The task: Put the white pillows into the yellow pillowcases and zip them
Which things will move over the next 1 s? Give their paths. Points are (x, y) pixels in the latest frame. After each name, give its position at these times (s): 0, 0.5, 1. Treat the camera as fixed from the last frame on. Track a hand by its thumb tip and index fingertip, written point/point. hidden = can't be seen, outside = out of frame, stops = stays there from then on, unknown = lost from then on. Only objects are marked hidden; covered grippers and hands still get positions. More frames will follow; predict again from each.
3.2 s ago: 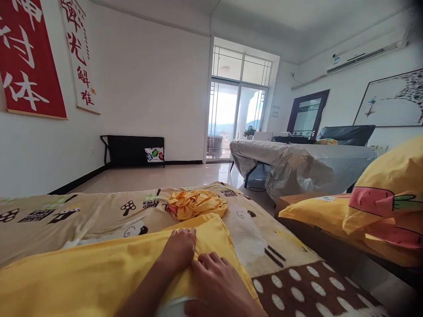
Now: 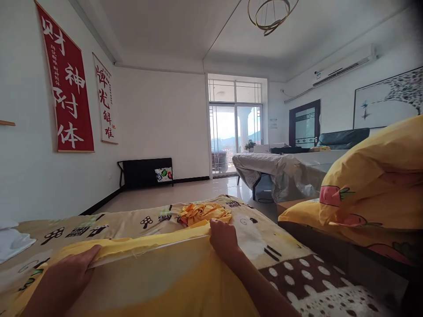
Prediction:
yellow pillowcase: (145, 260) (150, 267) (155, 258)
white pillow: (126, 280) (148, 295) (164, 279)
right hand: (218, 232)/(212, 230) (214, 243)/(210, 239) (220, 239)/(213, 238)

